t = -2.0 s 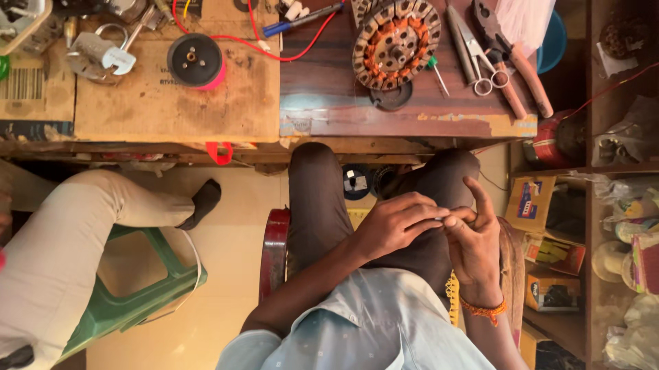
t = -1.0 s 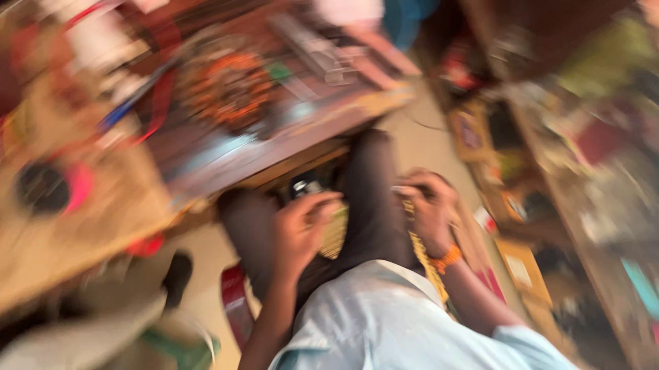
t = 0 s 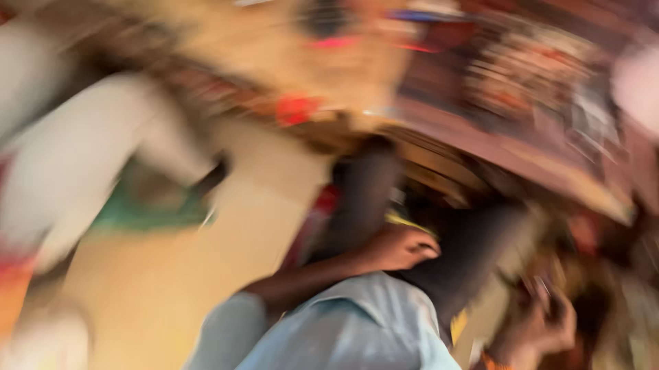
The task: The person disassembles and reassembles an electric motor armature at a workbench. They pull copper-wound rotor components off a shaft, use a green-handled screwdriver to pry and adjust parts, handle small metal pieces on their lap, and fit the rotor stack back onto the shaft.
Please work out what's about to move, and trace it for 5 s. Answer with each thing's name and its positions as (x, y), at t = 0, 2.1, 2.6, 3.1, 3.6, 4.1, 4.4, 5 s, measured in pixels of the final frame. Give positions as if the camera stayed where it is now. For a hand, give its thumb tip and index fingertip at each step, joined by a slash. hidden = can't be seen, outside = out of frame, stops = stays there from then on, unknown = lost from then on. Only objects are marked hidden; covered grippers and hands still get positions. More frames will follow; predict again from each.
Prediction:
copper-wound motor armature with shaft: (527, 68) (527, 68) (527, 68) (527, 68) (533, 73) (551, 95) (547, 91) (552, 89)
small white insulation piece: hidden (525, 239) (535, 237) (555, 249) (561, 253) (571, 152) (557, 97) (551, 97)
right hand: (538, 289)/(541, 286) (523, 241)/(526, 237) (538, 242)/(542, 235) (560, 252)/(563, 247) (564, 256)/(566, 254) (579, 160)/(595, 156) (570, 102)/(581, 98) (566, 100)/(568, 96)

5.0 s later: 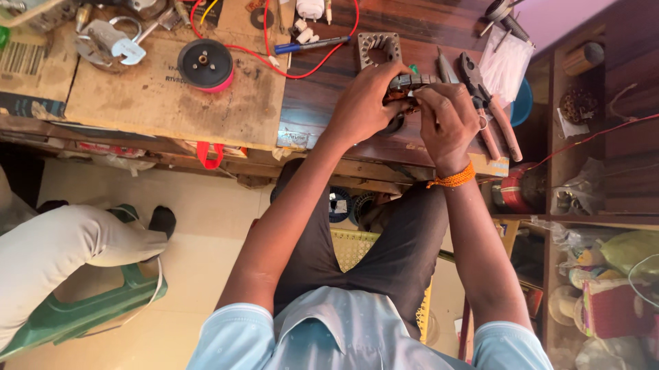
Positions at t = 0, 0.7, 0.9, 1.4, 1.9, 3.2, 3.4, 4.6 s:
copper-wound motor armature with shaft: (410, 87) (415, 100) (414, 99) (415, 99) (418, 97) (408, 135) (407, 141) (399, 106)
left hand: (408, 105)/(406, 74) (406, 115)/(408, 89) (409, 115)/(410, 88) (412, 114)/(411, 86) (412, 114)/(410, 84) (408, 141)/(397, 119) (408, 146)/(397, 125) (402, 116)/(395, 81)
right hand: (424, 94)/(421, 91) (422, 111)/(423, 107) (424, 110)/(423, 107) (427, 110)/(425, 109) (420, 110)/(419, 105) (418, 147)/(427, 107) (426, 152)/(424, 120) (416, 118)/(428, 101)

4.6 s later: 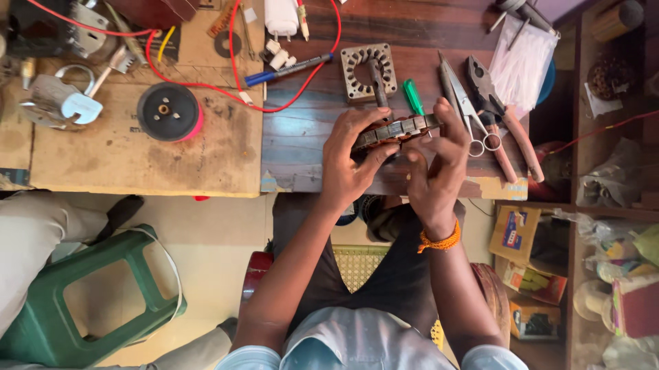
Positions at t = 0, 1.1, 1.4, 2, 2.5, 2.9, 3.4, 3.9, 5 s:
copper-wound motor armature with shaft: (394, 133) (402, 130) (394, 151) (380, 174) (394, 149) (392, 117) (404, 144) (401, 149) (396, 87)
left hand: (398, 147)/(385, 111) (404, 149)/(403, 116) (394, 168)/(398, 141) (382, 198)/(395, 175) (402, 166)/(392, 125) (393, 135)/(390, 100) (402, 162)/(407, 132) (402, 184)/(417, 158) (396, 87)/(390, 51)
right hand: (415, 145)/(426, 129) (418, 137)/(453, 105) (406, 156)/(427, 132) (418, 177)/(415, 167) (408, 157)/(420, 126) (401, 130)/(421, 100) (446, 147)/(448, 137) (424, 175)/(416, 177) (392, 165)/(411, 139)

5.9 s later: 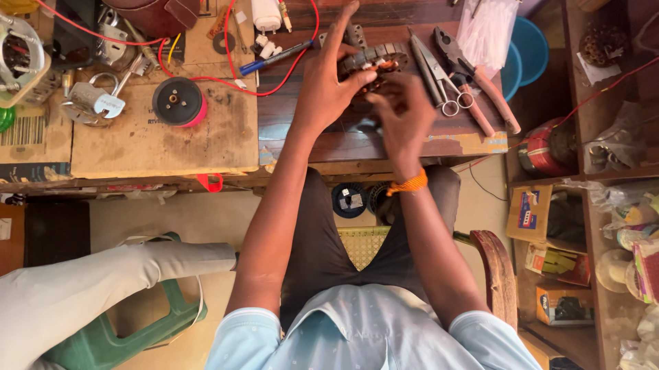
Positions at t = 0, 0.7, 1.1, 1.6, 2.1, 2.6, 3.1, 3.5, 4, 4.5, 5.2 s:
copper-wound motor armature with shaft: (374, 64) (361, 51) (353, 80) (351, 87) (336, 24) (334, 19) (314, 37) (350, 118) (314, 135) (328, 185) (307, 216)
left hand: (376, 77)/(353, 4) (361, 57)/(331, 13) (355, 89)/(366, 54) (321, 79)/(361, 83) (331, 51)/(334, 12) (336, 33)/outside (329, 52)/(314, 6) (348, 128)/(340, 87) (328, 150)/(299, 106) (337, 204)/(311, 162) (325, 238)/(290, 198)
right hand: (378, 90)/(390, 78) (341, 130)/(349, 120) (353, 130)/(360, 125) (367, 123)/(369, 131) (369, 120)/(373, 128) (371, 116)/(373, 115) (358, 133)/(347, 132) (403, 108)/(407, 102) (403, 120)/(397, 120) (377, 173)/(378, 169) (383, 209)/(373, 206)

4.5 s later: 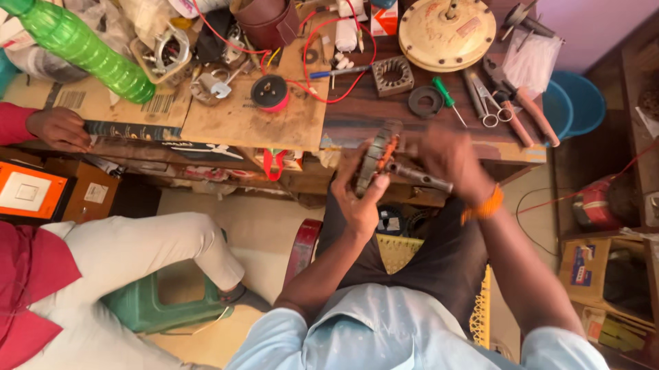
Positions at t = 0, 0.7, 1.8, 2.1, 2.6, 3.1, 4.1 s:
copper-wound motor armature with shaft: (378, 159) (357, 182) (358, 184) (359, 184) (362, 158) (341, 111) (364, 237)
round cream fan motor housing: (447, 31) (447, 31) (447, 31) (447, 31) (447, 31) (447, 31) (443, 17)
left hand: (383, 175)/(367, 140) (369, 201)/(344, 166) (376, 209)/(349, 176) (375, 202)/(351, 173) (378, 172)/(351, 143) (337, 134)/(330, 100) (346, 249)/(357, 228)
right hand: (421, 161)/(422, 157) (423, 195)/(414, 189) (431, 211)/(414, 200) (434, 197)/(419, 190) (421, 239)/(416, 236) (491, 169)/(488, 157) (439, 14)/(461, 5)

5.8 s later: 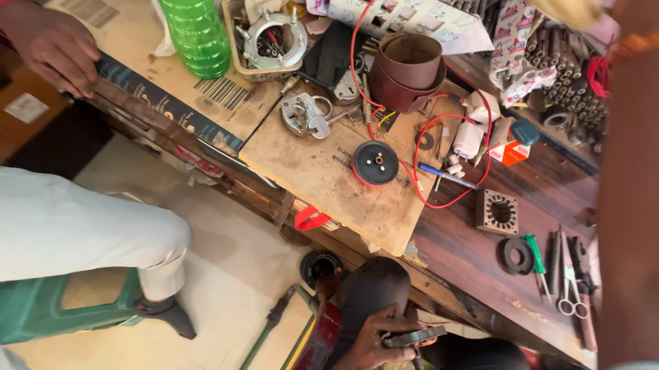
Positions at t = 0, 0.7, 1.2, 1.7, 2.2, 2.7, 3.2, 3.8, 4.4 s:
copper-wound motor armature with shaft: (414, 337) (379, 306) outside (547, 328) (556, 275) (563, 280) (570, 282) (570, 268) (607, 298)
square slotted metal stator core: (498, 212) (498, 212) (498, 212) (498, 212) (498, 212) (498, 212) (498, 212) (505, 213) (511, 214)
green-handled screwdriver: (537, 263) (537, 263) (537, 263) (558, 258) (572, 283) (572, 283) (572, 283) (572, 283) hidden
left hand: (409, 356)/(419, 327) (367, 334)/(373, 306) outside/(497, 350) (515, 331)/(528, 298) (536, 277)/(568, 270) (507, 280)/(568, 264) (504, 281)/(547, 281) (540, 260)/(566, 248) (551, 279)/(584, 268)

